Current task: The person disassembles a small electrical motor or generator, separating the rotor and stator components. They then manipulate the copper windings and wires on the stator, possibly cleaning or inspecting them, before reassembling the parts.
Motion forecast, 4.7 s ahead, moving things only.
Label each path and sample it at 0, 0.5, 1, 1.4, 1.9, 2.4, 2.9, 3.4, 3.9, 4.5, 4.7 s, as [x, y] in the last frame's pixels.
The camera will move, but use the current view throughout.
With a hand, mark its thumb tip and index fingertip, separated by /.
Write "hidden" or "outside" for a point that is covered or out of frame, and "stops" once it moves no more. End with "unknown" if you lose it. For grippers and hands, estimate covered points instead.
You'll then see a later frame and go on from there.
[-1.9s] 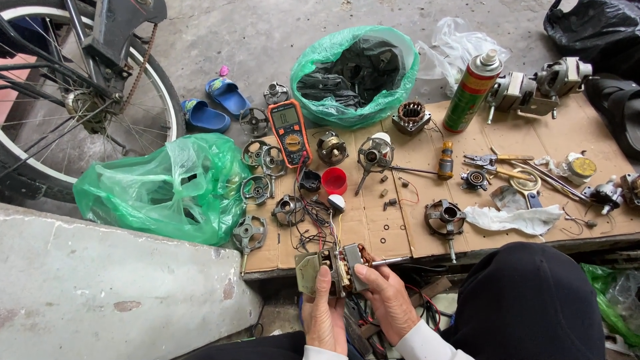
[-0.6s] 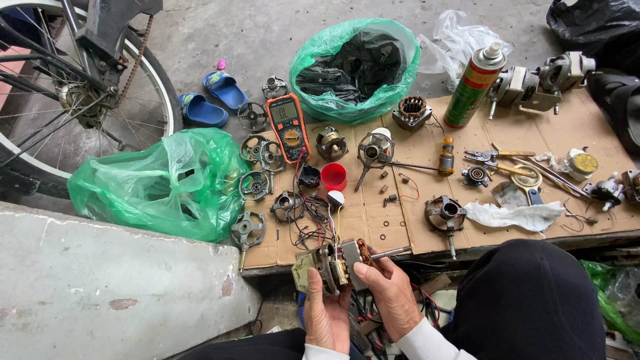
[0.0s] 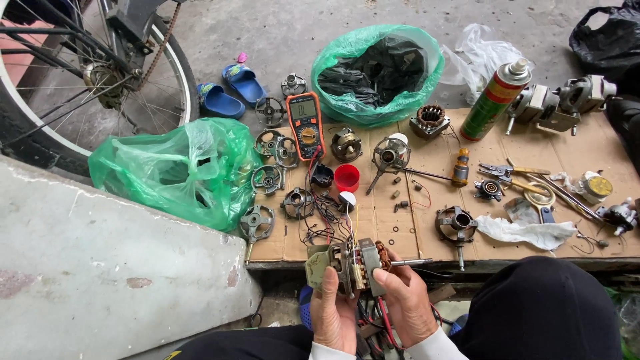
square stator with copper windings: [373, 266] [377, 268] [360, 304] [356, 315] [341, 326] [350, 321] [355, 311] [433, 293] [480, 221] [485, 198] [521, 188]
rotor with shaft and metal end housing: [333, 268] [333, 271] [331, 284] [322, 280] [317, 282] [318, 284] [324, 283] [324, 270] [351, 232] [347, 225] [347, 225]
left hand: [331, 269]/[334, 258] [331, 274]/[340, 259] [287, 267]/[299, 262] [289, 270]/[344, 258] [286, 268]/[339, 262] [287, 272]/[343, 263] [289, 273]/[342, 261] [286, 262]/[322, 250] [322, 224]/[340, 229] [388, 218]/[391, 209] [477, 188]/[479, 175]
right hand: [377, 271]/[374, 247] [384, 278]/[373, 248] [371, 337]/[373, 269] [389, 305]/[379, 299] [375, 331]/[377, 307] [376, 333]/[376, 308] [364, 332]/[374, 280] [457, 257]/[440, 263] [533, 222]/[466, 213] [538, 204]/[464, 189] [583, 201]/[505, 178]

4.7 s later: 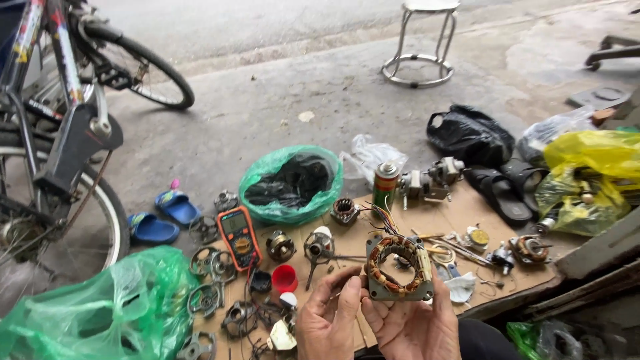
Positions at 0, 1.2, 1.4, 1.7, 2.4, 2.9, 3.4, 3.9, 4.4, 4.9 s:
square stator with copper windings: [398, 267] [446, 274] [444, 275] [442, 276] [439, 276] [437, 278] [427, 275] [418, 270] [411, 268] [408, 270]
left hand: [356, 281]/[359, 268] [412, 263]/[404, 266] [409, 264]/[407, 267] [408, 263]/[402, 263] [418, 242]/[414, 241] [412, 283]/[404, 258] [409, 279]/[401, 257] [399, 268]/[397, 251] [392, 261]/[390, 250] [390, 259]/[388, 244]
right hand: [435, 270]/[388, 261] [501, 281]/[432, 254] [501, 285]/[426, 258] [496, 286]/[421, 259] [494, 288]/[420, 262] [488, 286]/[426, 261] [472, 280]/[422, 261] [454, 272]/[414, 254] [446, 268]/[408, 255] [438, 267]/[401, 258]

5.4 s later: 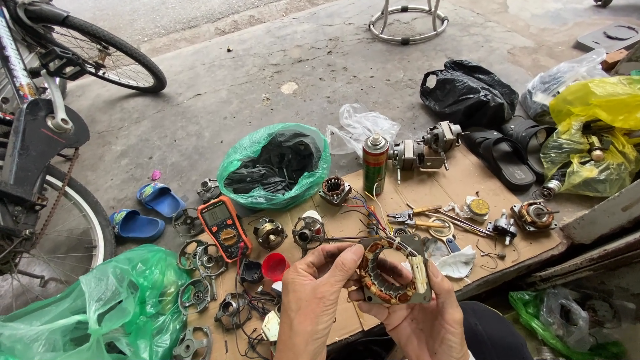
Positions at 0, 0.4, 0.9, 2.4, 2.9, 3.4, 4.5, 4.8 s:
square stator with copper windings: [394, 270] [399, 272] [407, 263] [411, 270] [405, 265] [407, 261] [400, 267] [387, 277]
left hand: [359, 248]/[361, 246] [363, 254]/[367, 254] [351, 272]/[358, 239] [384, 272]/[382, 253] [383, 273]/[371, 250] [378, 270]/[377, 238] [376, 259]/[377, 252] [347, 269]/[339, 250]
right hand: [430, 263]/[374, 257] [436, 268]/[388, 254] [447, 264]/[385, 259] [441, 260]/[403, 253] [438, 258]/[399, 252] [440, 256]/[397, 252] [430, 258]/[391, 254] [418, 263]/[377, 261]

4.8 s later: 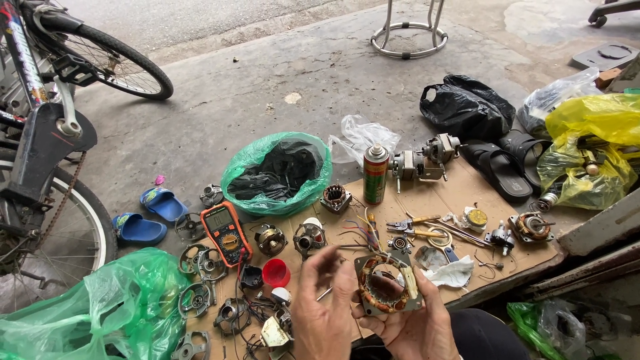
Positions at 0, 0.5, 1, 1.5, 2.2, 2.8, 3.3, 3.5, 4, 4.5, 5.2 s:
square stator with copper windings: [386, 283] [364, 302] [361, 302] [356, 307] [355, 311] [349, 310] [351, 310] [351, 312] stops
left hand: [348, 272]/[340, 254] [326, 290]/[334, 268] [323, 294]/[317, 289] [327, 319]/[319, 295] [320, 317]/[319, 297] [306, 324]/[297, 323] [332, 337]/[325, 340] [331, 337]/[324, 341] [331, 341]/[323, 344] [330, 340]/[323, 345] [317, 327]/[311, 318]
right hand: [417, 269]/[376, 268] [386, 287]/[355, 284] [380, 290]/[354, 286] [373, 297]/[349, 290] [370, 299]/[346, 294] [366, 300]/[341, 294] [370, 300]/[348, 294] [371, 299]/[348, 296] [370, 301]/[349, 298] [368, 302]/[353, 301] [366, 304]/[344, 297]

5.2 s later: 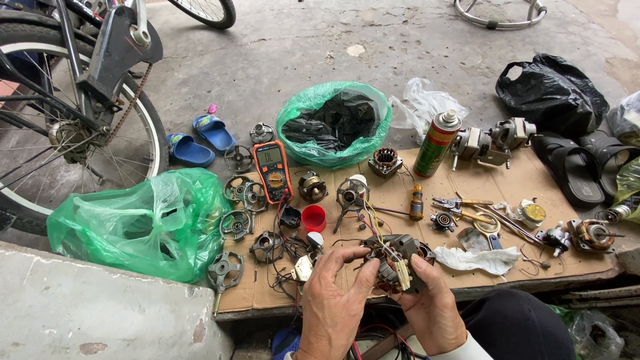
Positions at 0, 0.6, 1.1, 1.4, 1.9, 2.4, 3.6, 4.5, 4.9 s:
square stator with copper windings: [394, 264] [391, 264] [392, 264] [394, 263] [394, 264] [407, 254] [431, 263] [438, 258] [415, 262]
rotor with shaft and metal end housing: [307, 266] [307, 266] [307, 266] [307, 266] [307, 266] [307, 266] [318, 261] [318, 292] [300, 300]
left hand: [374, 263]/[367, 255] [372, 264]/[371, 257] [366, 261]/[374, 260] [367, 261]/[377, 259] [364, 260]/[372, 254] [293, 297]/[301, 297] [312, 264]/[309, 279] [294, 295]/[300, 302] [280, 302]/[291, 303]
right hand: [416, 258]/[392, 248] [413, 257]/[387, 253] [413, 257]/[388, 245] [414, 257]/[390, 245] [414, 258]/[390, 246] [435, 244]/[406, 239] [459, 255]/[425, 251] [466, 256]/[437, 247] [436, 259]/[417, 252]

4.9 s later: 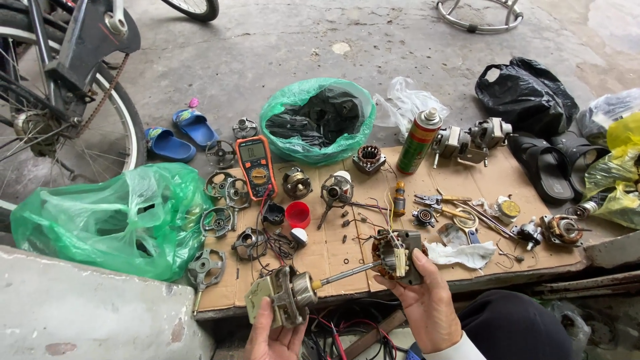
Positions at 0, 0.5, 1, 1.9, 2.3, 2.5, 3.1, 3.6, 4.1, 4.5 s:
square stator with copper windings: [398, 257] [382, 261] [368, 271] [362, 275] [359, 275] [358, 276] [355, 277] [359, 281] [369, 292] [383, 285]
rotor with shaft and metal end housing: [282, 296] [284, 288] [304, 286] [311, 285] [311, 285] [314, 283] [314, 283] [311, 288] [303, 297] [326, 288]
left hand: [263, 300]/[274, 301] [273, 295]/[273, 289] [292, 293]/[289, 285] [299, 292]/[294, 280] [301, 292]/[295, 279] [305, 290]/[300, 279] [307, 290]/[305, 279] [315, 292]/[307, 283] [317, 319]/[304, 288] [337, 318]/[312, 287]
right hand: [418, 254]/[400, 248] [396, 258]/[375, 252] [378, 269]/[392, 262] [366, 275]/[364, 259] [362, 277]/[365, 258] [362, 277]/[367, 258] [360, 277]/[363, 259] [362, 282]/[363, 259] [365, 326]/[369, 262] [389, 306]/[375, 254]

